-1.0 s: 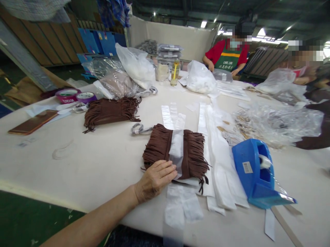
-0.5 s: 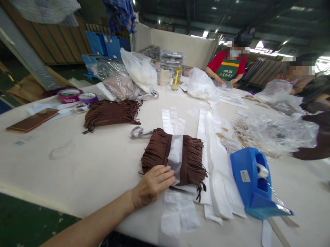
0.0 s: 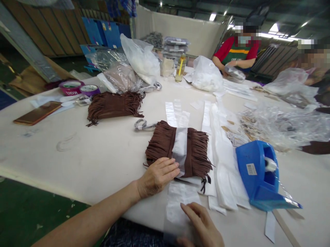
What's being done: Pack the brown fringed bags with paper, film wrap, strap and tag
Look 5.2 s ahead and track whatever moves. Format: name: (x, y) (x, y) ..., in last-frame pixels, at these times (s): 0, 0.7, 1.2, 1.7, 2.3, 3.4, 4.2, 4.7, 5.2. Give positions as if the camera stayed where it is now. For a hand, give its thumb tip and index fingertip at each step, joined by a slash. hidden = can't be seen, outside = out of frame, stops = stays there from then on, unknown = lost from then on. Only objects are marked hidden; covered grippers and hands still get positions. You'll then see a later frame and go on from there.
piece of clear tape: hidden hidden hidden hidden hidden hidden (295, 203) (284, 213) (214, 170)
left hand: (173, 175)/(179, 173) (173, 176)/(179, 173) (175, 177)/(181, 175) (169, 176)/(175, 178) (172, 168)/(174, 156) (177, 171)/(180, 161) (170, 168)/(181, 164) (170, 167)/(182, 164) (176, 171)/(181, 162)

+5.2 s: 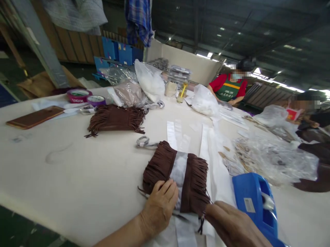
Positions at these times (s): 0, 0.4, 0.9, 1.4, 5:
brown fringed bag: (177, 178) (183, 184) (183, 186) (181, 183) (165, 174)
translucent film wrap strip: (178, 173) (184, 168) (182, 170) (181, 174) hidden
piece of clear tape: (215, 203) (177, 171) (176, 174) hidden hidden
right hand: (203, 210)/(205, 224) (182, 177)/(181, 182) (178, 174)/(179, 175) (184, 169)/(179, 168) (237, 157)/(239, 161)

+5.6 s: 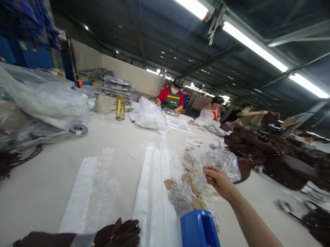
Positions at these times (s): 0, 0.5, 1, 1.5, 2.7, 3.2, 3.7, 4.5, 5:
hang tag with string: (205, 191) outside hidden hidden hidden hidden hidden hidden hidden
right hand: (202, 170)/(204, 169) (230, 207)/(215, 190) unknown

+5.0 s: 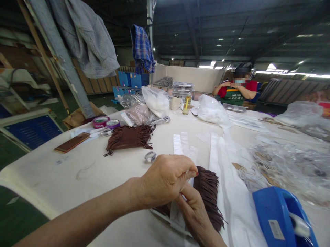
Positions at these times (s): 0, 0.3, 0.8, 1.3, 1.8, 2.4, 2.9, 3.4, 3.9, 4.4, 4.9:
hang tag with string: (175, 198) (177, 199) (179, 181) (180, 171) (180, 163) (179, 159) (177, 156) (176, 155) (175, 154) (177, 156) (178, 159)
coiled strap in film: (150, 158) (150, 158) (150, 158) (150, 158) (151, 155) (160, 145) (159, 144) stops
left hand: (194, 170)/(197, 177) (186, 170)/(187, 175) (165, 169)/(165, 176) (164, 154)/(163, 165) (161, 161)/(166, 154) (164, 156)/(164, 157) (160, 154)/(163, 156) (160, 154)/(164, 155) (161, 152)/(164, 152) (163, 158)/(163, 160) (164, 159)/(166, 162)
right hand: (173, 190)/(163, 188) (168, 199)/(165, 186) unknown

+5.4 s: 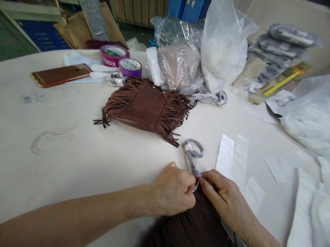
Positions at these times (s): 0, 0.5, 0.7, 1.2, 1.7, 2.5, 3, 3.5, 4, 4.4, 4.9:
hang tag with string: (229, 233) hidden hidden hidden (232, 237) (228, 212) (229, 208) (225, 200) (224, 197) (230, 190) outside
left hand: (186, 191)/(187, 195) (185, 186)/(187, 189) (185, 184)/(186, 186) (184, 181)/(185, 181) (207, 185)/(197, 182) (196, 183)/(192, 183) (198, 184)/(194, 184) (198, 185)/(193, 184) (197, 185)/(193, 185) (195, 183)/(191, 182) (193, 193)/(185, 189)
right hand: (200, 178)/(198, 187) (202, 183)/(193, 181) (200, 183)/(193, 184) (200, 181)/(197, 186) (201, 180)/(199, 186) (221, 187)/(211, 177) (220, 185)/(219, 195) (235, 221)/(211, 190) (232, 210)/(208, 172) (229, 191)/(217, 182) (208, 220)/(207, 211)

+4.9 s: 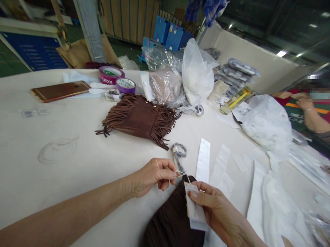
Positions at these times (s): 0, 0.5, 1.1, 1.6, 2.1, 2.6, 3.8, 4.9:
brown fringed bag: (180, 223) (180, 223) (180, 223) (180, 223) (198, 226) (196, 225) hidden (179, 244)
hang tag with string: (195, 204) (180, 196) (170, 185) (167, 181) (165, 179) (129, 186) (140, 175) (140, 175)
coiled strap in film: (178, 151) (178, 151) (178, 151) (178, 151) (178, 151) (178, 151) (214, 184) (197, 214)
left hand: (180, 176)/(175, 177) (178, 234)/(181, 219) (170, 201)/(175, 186) (157, 189)/(162, 180) (160, 180)/(158, 176) (120, 185)/(118, 187) (220, 186)/(211, 177) (184, 212)/(197, 217)
right hand: (190, 192)/(191, 190) (175, 188)/(179, 191) (180, 186)/(176, 190) (177, 198)/(171, 188) (169, 202)/(164, 207) (179, 207)/(174, 209) unknown

